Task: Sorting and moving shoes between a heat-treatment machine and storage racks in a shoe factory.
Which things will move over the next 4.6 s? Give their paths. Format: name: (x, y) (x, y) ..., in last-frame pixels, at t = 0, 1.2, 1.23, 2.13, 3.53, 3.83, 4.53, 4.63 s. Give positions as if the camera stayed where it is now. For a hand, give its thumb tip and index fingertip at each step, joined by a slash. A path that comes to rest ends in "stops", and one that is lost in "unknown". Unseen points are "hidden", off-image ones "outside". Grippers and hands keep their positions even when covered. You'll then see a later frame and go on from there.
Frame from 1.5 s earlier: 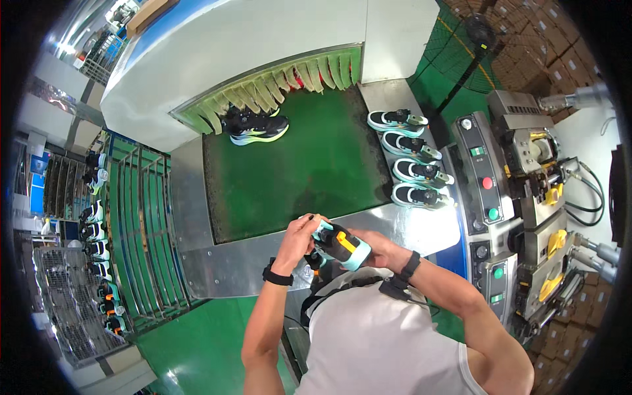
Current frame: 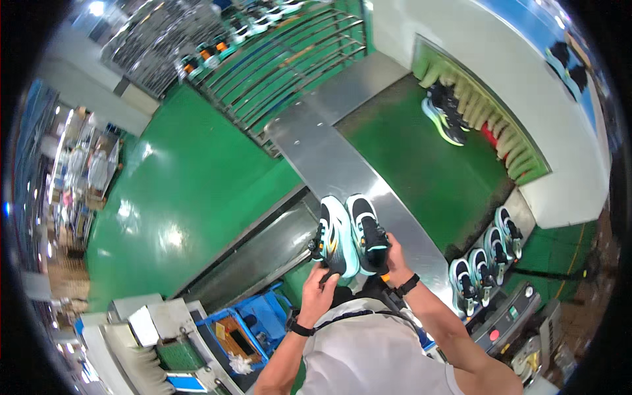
black, white and mint sneaker with orange tab: (367, 233) (241, 283) (241, 284) (199, 329) hidden hidden hidden hidden
black, white and mint sneaker with orange tab: (334, 237) (211, 309) (211, 311) (199, 353) hidden hidden hidden hidden
black sneaker with lime and blue sole: (443, 122) (443, 122) (443, 122) (443, 122) (443, 122) (443, 122) (444, 141) (443, 140)
left hand: (334, 276)/(330, 273) (247, 319)/(248, 321) (249, 320)/(249, 321) (234, 346)/(245, 351) (236, 324)/(234, 320) (255, 260)/(253, 255) (292, 229)/(289, 228) (293, 231)/(290, 230)
right hand: (379, 232)/(364, 227) (251, 267)/(248, 277) (250, 267)/(248, 277) (203, 323)/(203, 306) (271, 248)/(281, 253) (374, 158)/(373, 162) (418, 97)/(434, 97) (415, 102)/(428, 101)

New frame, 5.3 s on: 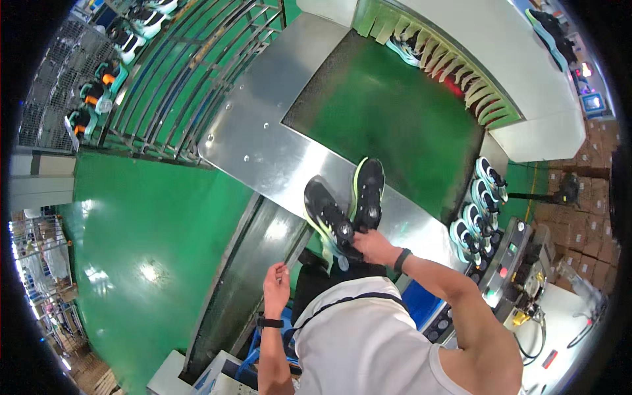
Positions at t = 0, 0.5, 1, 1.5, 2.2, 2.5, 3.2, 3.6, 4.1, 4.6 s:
black sneaker with lime and blue sole: (367, 196) (375, 199) (375, 199) (378, 201) (381, 207) (383, 228) (256, 342) (262, 345) (263, 343) (262, 335)
left hand: (286, 272)/(282, 266) (292, 301)/(287, 296) (328, 281)/(322, 274) (323, 291)/(317, 285) (333, 246)/(322, 234) (332, 280)/(329, 264) (258, 345)/(263, 323) (258, 351)/(270, 327) (264, 350)/(275, 326) (273, 340)/(275, 323)
right hand: (361, 255)/(353, 247) (349, 254)/(351, 240) (364, 257)/(358, 248) (367, 252)/(351, 245) (384, 225)/(381, 222) (398, 251)/(387, 248) (310, 360)/(282, 335) (310, 361)/(287, 326) (313, 351)/(290, 328) (314, 345)/(295, 323)

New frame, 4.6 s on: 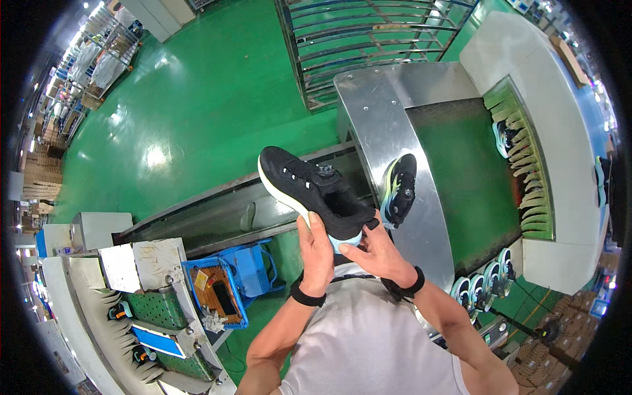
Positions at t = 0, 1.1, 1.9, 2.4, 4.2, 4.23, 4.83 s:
black sneaker with lime and blue sole: (314, 196) (330, 224) (331, 229) (321, 248) (326, 265) (326, 265) (328, 258)
left hand: (308, 215)/(318, 207) (285, 220)/(267, 204) (294, 233)/(259, 201) (261, 237)/(259, 217) (267, 230)/(269, 239) (267, 229)/(269, 239) (270, 223)/(273, 234)
right hand: (340, 248)/(344, 214) (381, 251)/(371, 231) (384, 263)/(373, 232) (381, 267)/(376, 222) (373, 286)/(368, 235) (373, 286)/(369, 234) (375, 244)/(356, 241)

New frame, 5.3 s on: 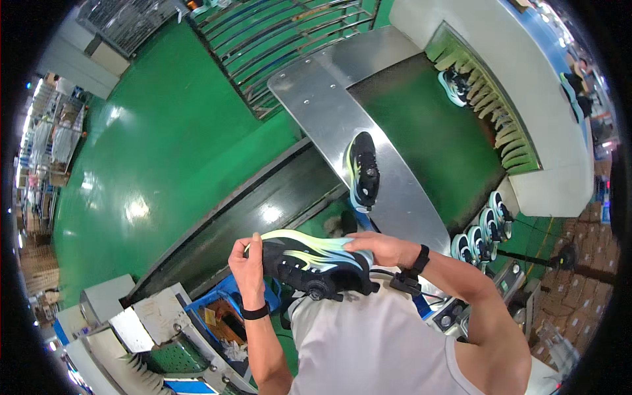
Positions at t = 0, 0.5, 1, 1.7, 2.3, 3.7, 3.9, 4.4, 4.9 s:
black sneaker with lime and blue sole: (314, 263) (362, 237) (422, 208) (399, 193) stops
black sneaker with lime and blue sole: (362, 171) (362, 171) (363, 163) (347, 178) (328, 190) (302, 225) (304, 227) (304, 233) (304, 233)
left hand: (255, 236)/(258, 244) (325, 184)/(329, 188) (368, 203)/(364, 194) (343, 225)/(341, 216) (341, 247)/(334, 235) (334, 242)/(322, 229) (330, 248)/(312, 229) (321, 240)/(309, 223) (319, 231)/(316, 222)
right hand: (343, 244)/(333, 250) (388, 234)/(372, 236) (438, 214)/(421, 214) (411, 187)/(410, 178) (356, 213)/(338, 207) (345, 230)/(328, 228) (345, 230)/(328, 223) (338, 228)/(330, 210) (337, 238)/(327, 207)

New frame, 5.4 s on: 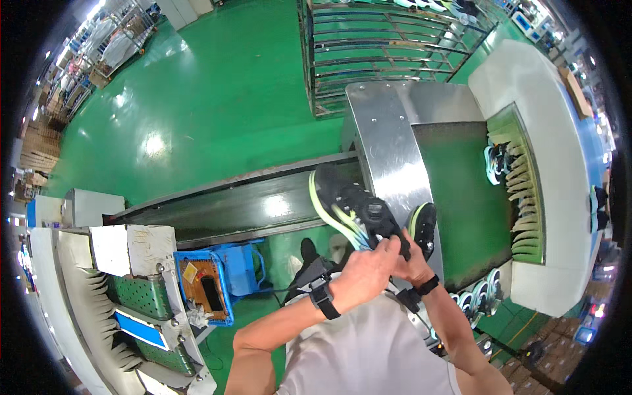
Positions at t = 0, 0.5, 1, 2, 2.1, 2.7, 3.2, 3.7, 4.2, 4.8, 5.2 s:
black sneaker with lime and blue sole: (423, 229) (423, 229) (423, 229) (420, 234) (417, 235) (118, 274) (106, 295) hidden hidden hidden hidden
black sneaker with lime and blue sole: (357, 212) (359, 210) (358, 209) (260, 250) (246, 257) (141, 345) (127, 353) (106, 284) hidden hidden hidden
left hand: (383, 264)/(390, 242) (391, 268)/(398, 245) (389, 275)/(392, 253) (268, 294)/(259, 290) (264, 294)/(255, 289) (200, 381)/(190, 380) (154, 360)/(150, 362) (178, 302)/(167, 293) (380, 232)/(384, 221) (478, 158)/(483, 154) (480, 147)/(491, 147)
right hand: (401, 235)/(382, 233) (381, 272)/(378, 255) (385, 273)/(374, 245) (401, 263)/(403, 255) (406, 261)/(408, 255) (153, 314)/(144, 303) (123, 301)/(117, 299) (248, 161)/(245, 161) (435, 250)/(426, 252) (417, 250)/(433, 264) (420, 251)/(437, 265)

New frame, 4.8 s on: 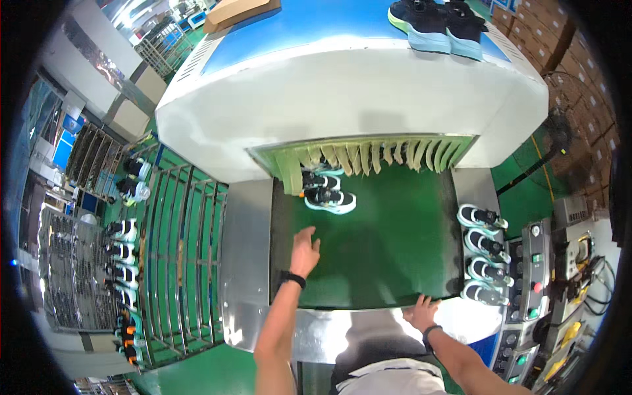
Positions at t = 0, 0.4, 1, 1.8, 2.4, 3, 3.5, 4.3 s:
black, white and mint sneaker with orange tab: (330, 199) (330, 199) (357, 218) (431, 346) (438, 356) (443, 373) (438, 368) hidden
black, white and mint sneaker with orange tab: (320, 182) (320, 182) (335, 209) (402, 337) (410, 336) (417, 349) (412, 344) (384, 331)
left hand: (317, 242)/(313, 229) (305, 206)/(307, 188) (348, 239)/(343, 232) (402, 377)/(401, 370) (393, 379)/(400, 371) (389, 391)/(395, 386) (395, 387)/(397, 380) (385, 359)/(380, 357)
right hand: (402, 317)/(423, 295) (403, 322)/(425, 300) (402, 321)/(423, 300) (453, 328)/(440, 318) (461, 335)/(448, 332) (464, 334)/(447, 332) (454, 327)/(439, 329) (437, 327)/(417, 317)

